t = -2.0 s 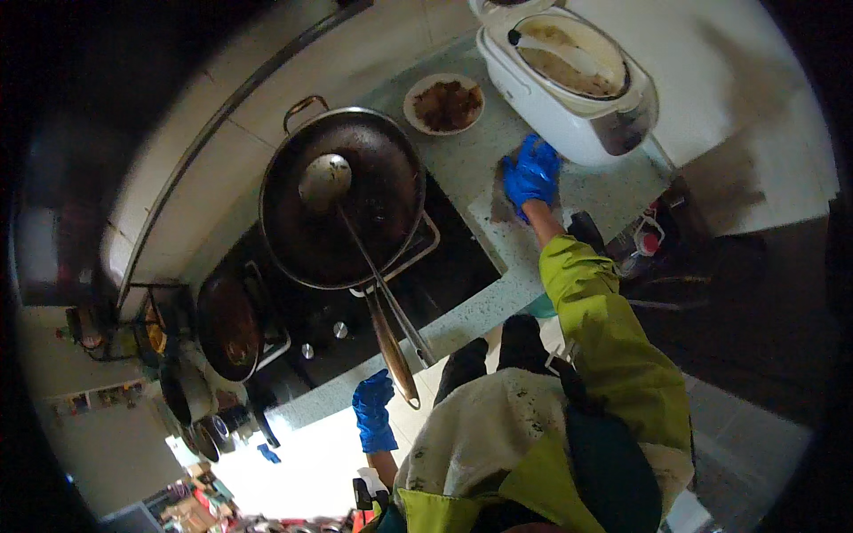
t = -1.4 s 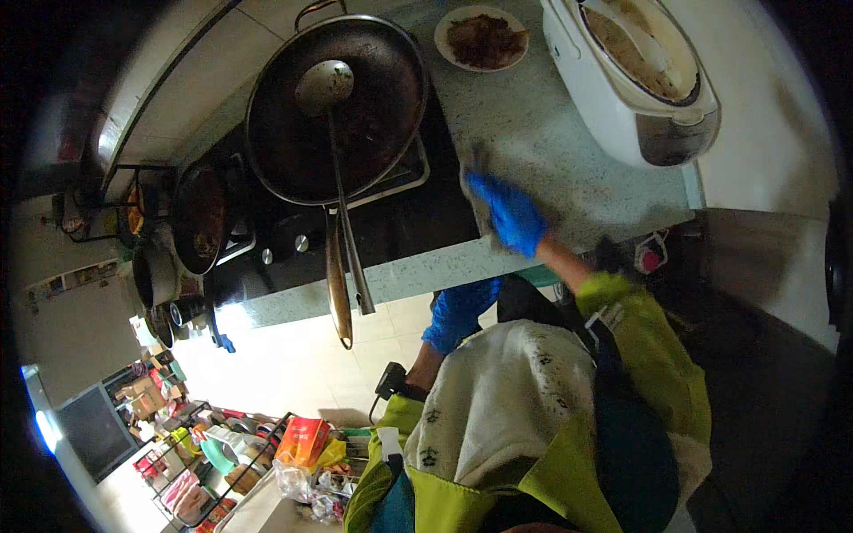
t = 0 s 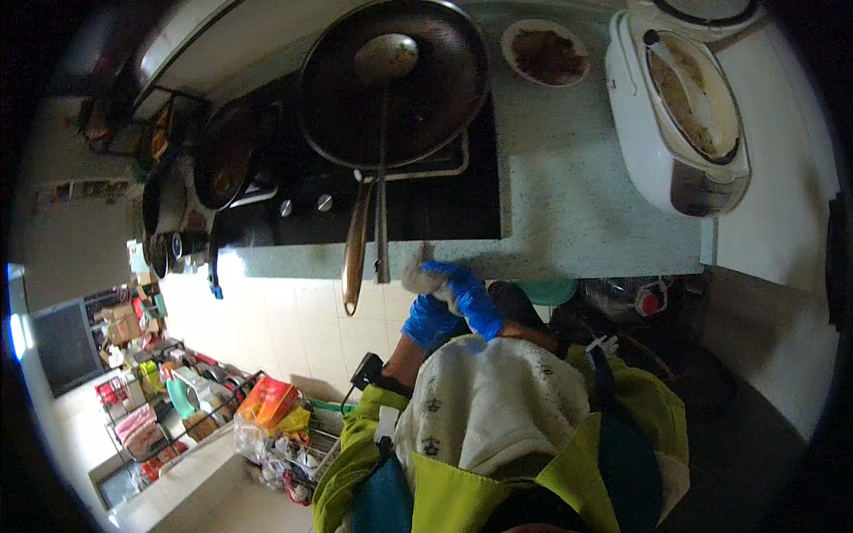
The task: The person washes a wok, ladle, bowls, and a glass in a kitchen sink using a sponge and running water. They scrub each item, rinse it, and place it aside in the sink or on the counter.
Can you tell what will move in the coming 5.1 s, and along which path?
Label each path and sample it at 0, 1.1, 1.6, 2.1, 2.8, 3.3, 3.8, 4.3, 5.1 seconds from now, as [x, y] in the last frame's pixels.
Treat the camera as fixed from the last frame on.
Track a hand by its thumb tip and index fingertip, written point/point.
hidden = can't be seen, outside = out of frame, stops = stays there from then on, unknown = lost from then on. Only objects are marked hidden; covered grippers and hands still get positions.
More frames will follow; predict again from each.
dark wok with wooden handle: [393, 84] [393, 84] [394, 80] [362, 116] [184, 180] [165, 215] [167, 216] [166, 222] [158, 251]
long steel ladle: [382, 133] [382, 133] [386, 140] [355, 167] [197, 227] [190, 255] [186, 250] [186, 254] [179, 282]
grayish-pink dishcloth: [424, 273] [323, 270] [486, 191] [485, 76] [439, 45] [313, 99] [333, 55] [347, 67] [337, 200]
left hand: [471, 307]/[469, 286] [312, 288]/[316, 280] [383, 220]/[402, 218] [346, 283]/[334, 284] [269, 353]/[259, 355] [253, 369]/[244, 366] [250, 361]/[241, 356] [244, 363]/[238, 341] [227, 375]/[226, 370]
right hand: [440, 286]/[434, 265] [330, 264]/[328, 252] [467, 206]/[485, 181] [478, 94]/[479, 71] [418, 41]/[420, 34] [313, 121]/[312, 116] [322, 81]/[326, 72] [350, 99]/[360, 97] [330, 222]/[324, 211]

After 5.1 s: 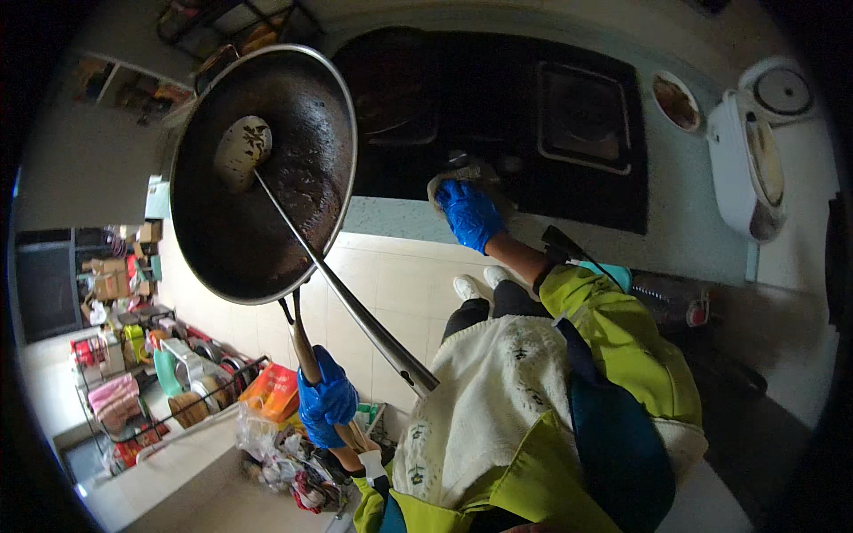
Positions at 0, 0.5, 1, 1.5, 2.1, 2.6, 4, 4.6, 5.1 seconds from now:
dark wok with wooden handle: [264, 175] [240, 202] [201, 196] [179, 261] [188, 346] [171, 313] [129, 178] [150, 162] [152, 163]
long steel ladle: [296, 233] [268, 253] [226, 249] [212, 305] [208, 355] [180, 329] [128, 193] [142, 177] [143, 177]
grayish-pink dishcloth: [464, 184] [396, 146] [380, 188] [411, 271] [236, 371] [194, 352] [123, 211] [130, 193] [134, 188]
left hand: [326, 380]/[320, 373] [312, 375]/[306, 373] [267, 369]/[263, 365] [281, 403]/[279, 401] [251, 405]/[251, 404] [204, 356]/[205, 357] [125, 216]/[126, 218] [131, 190]/[133, 191] [131, 188]/[134, 189]
right hand: [450, 206]/[445, 192] [375, 165]/[374, 148] [398, 210]/[386, 196] [395, 268]/[396, 255] [223, 360]/[234, 379] [189, 350]/[194, 357] [121, 207]/[122, 212] [130, 182]/[130, 185] [133, 182]/[134, 186]

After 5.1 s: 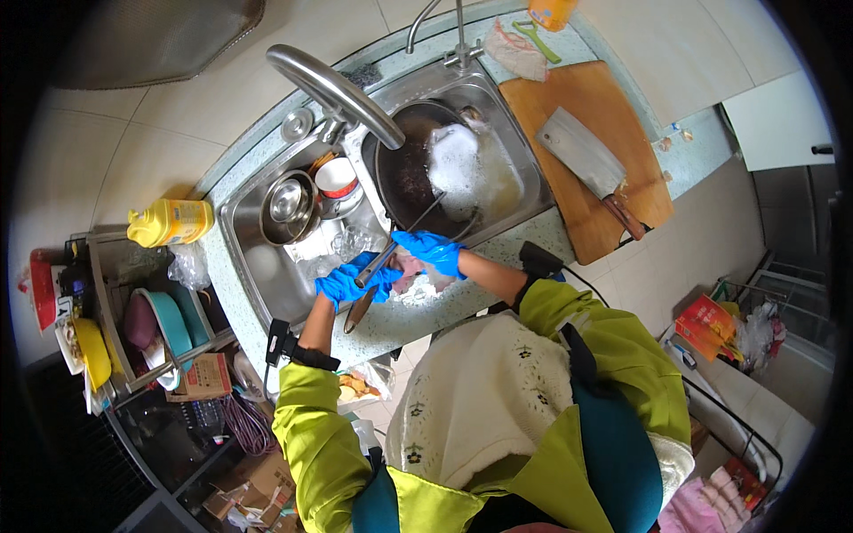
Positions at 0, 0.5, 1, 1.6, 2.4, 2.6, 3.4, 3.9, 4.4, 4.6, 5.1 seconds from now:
long steel ladle: [420, 220] [442, 222] [401, 210] [388, 180] [380, 180] [397, 178] [445, 222] [442, 216] stops
grayish-pink dishcloth: [411, 269] [480, 143] [445, 203] [397, 171] [397, 153] [404, 195] [453, 162] [466, 188] [457, 159] [469, 194] [467, 164]
left hand: [394, 276]/[391, 277] [430, 294]/[416, 275] [401, 295]/[388, 281] [388, 307]/[373, 290] [383, 312]/[364, 304] [391, 304]/[375, 291] [446, 291]/[442, 284] [442, 278]/[450, 290] [437, 279]/[445, 293] [438, 281]/[449, 297] [438, 274]/[449, 291]
right hand: [396, 252]/[390, 267] [476, 157]/[481, 154] [445, 200]/[449, 190] [383, 182]/[377, 172] [394, 149]/[392, 147] [403, 227]/[393, 221] [447, 162]/[448, 157] [456, 182]/[457, 180] [448, 181]/[442, 172] [463, 181]/[456, 177] [458, 176]/[455, 171]

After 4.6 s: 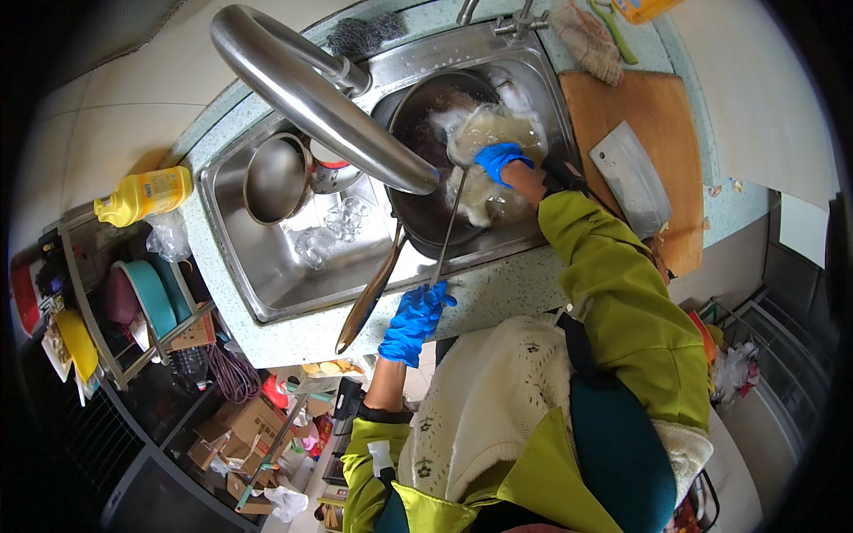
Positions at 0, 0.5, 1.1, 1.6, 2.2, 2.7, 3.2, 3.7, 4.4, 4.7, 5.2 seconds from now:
long steel ladle: [454, 213] [456, 209] [447, 216] [457, 203] [442, 233] [454, 204] [437, 226] [443, 208] [425, 171] [451, 179] [444, 204]
grayish-pink dishcloth: [488, 173] [491, 139] [491, 138] [413, 264] [512, 133] [399, 245] [460, 173] [506, 189] [493, 138] [509, 169] [489, 131]
left hand: [442, 287]/[451, 302] [444, 283]/[453, 302] [428, 273]/[437, 256] [393, 231]/[426, 217] [423, 260]/[430, 228] [414, 240]/[421, 221] [406, 231]/[431, 224] [437, 271]/[442, 265] [411, 249]/[405, 254] [410, 258]/[400, 269] [407, 276]/[394, 287]
right hand: [484, 158]/[476, 151] [479, 152]/[477, 144] [484, 149]/[482, 147] [388, 299]/[388, 285] [497, 145]/[501, 141] [393, 291]/[393, 273] [448, 178]/[456, 176] [500, 188]/[501, 177] [501, 150]/[509, 147] [497, 193]/[502, 179] [483, 147]/[489, 132]

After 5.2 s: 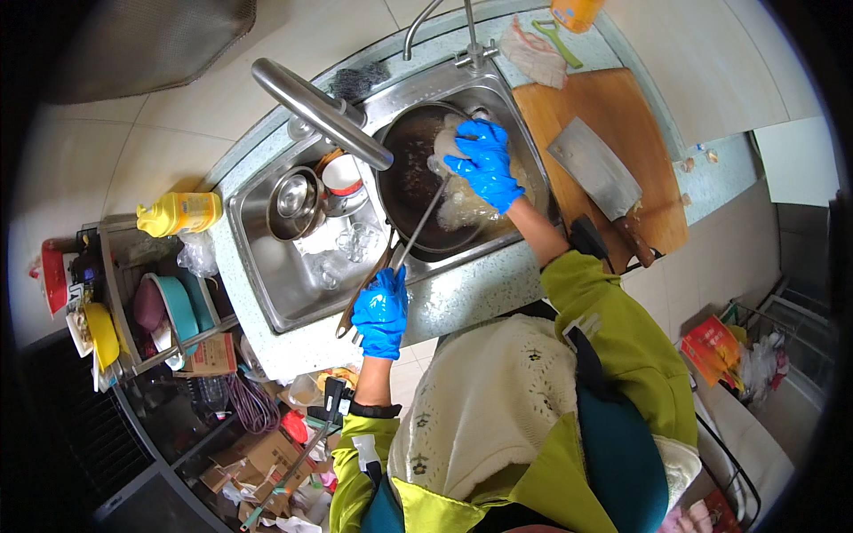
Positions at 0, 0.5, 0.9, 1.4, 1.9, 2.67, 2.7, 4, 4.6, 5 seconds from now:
long steel ladle: [429, 211] [418, 212] [425, 235] [413, 246] [422, 243] [413, 245] [413, 246] [427, 237] [423, 246] [425, 253]
grayish-pink dishcloth: [456, 144] [426, 157] [462, 173] [465, 196] [438, 190] [470, 184] [470, 187] [457, 193] [472, 173] [472, 173]
left hand: [401, 274]/[391, 285] [396, 283]/[390, 296] [398, 309]/[391, 318] [389, 319]/[385, 334] [395, 309]/[387, 321] [393, 325]/[391, 338] [392, 326]/[391, 339] [403, 309]/[402, 322] [434, 236]/[433, 242] [437, 260]/[434, 253]
right hand: [453, 157]/[456, 145] [421, 128]/[424, 129] [467, 145]/[474, 143] [467, 177]/[471, 170] [425, 177]/[428, 157] [467, 177]/[470, 169] [467, 179]/[468, 170] [452, 166]/[441, 176] [404, 108]/[403, 101] [360, 77]/[366, 64]

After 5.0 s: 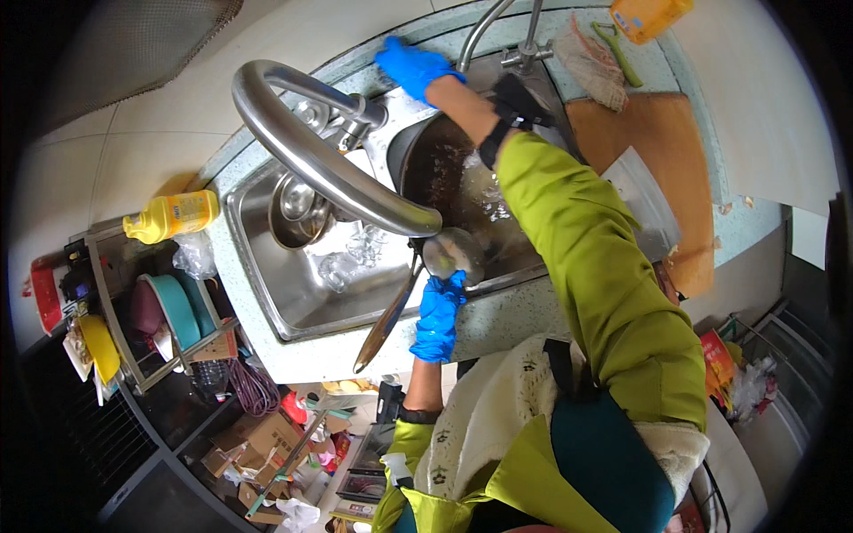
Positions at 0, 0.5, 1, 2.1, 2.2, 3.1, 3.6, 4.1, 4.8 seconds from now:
long steel ladle: [446, 270] [443, 268] [446, 251] [442, 263] [444, 258] [434, 260] [435, 260] [443, 260] [447, 264]
steel wool scrubber: [389, 69] [473, 194] [462, 225] [434, 237] [436, 223] [449, 241] [458, 230] [440, 223] [492, 195]
left hand: [459, 279]/[456, 271] [456, 270]/[448, 254] [471, 250]/[460, 233] [465, 255]/[461, 238] [464, 255]/[461, 236] [410, 239]/[434, 229] [416, 238]/[437, 229] [423, 240]/[440, 228] [422, 244]/[439, 248]
right hand: [382, 65]/[389, 48] [488, 193]/[484, 175] [463, 227]/[454, 196] [440, 236]/[433, 222] [440, 236]/[433, 223] [447, 246]/[439, 221] [448, 234]/[442, 214] [438, 227]/[433, 214] [490, 186]/[488, 176]

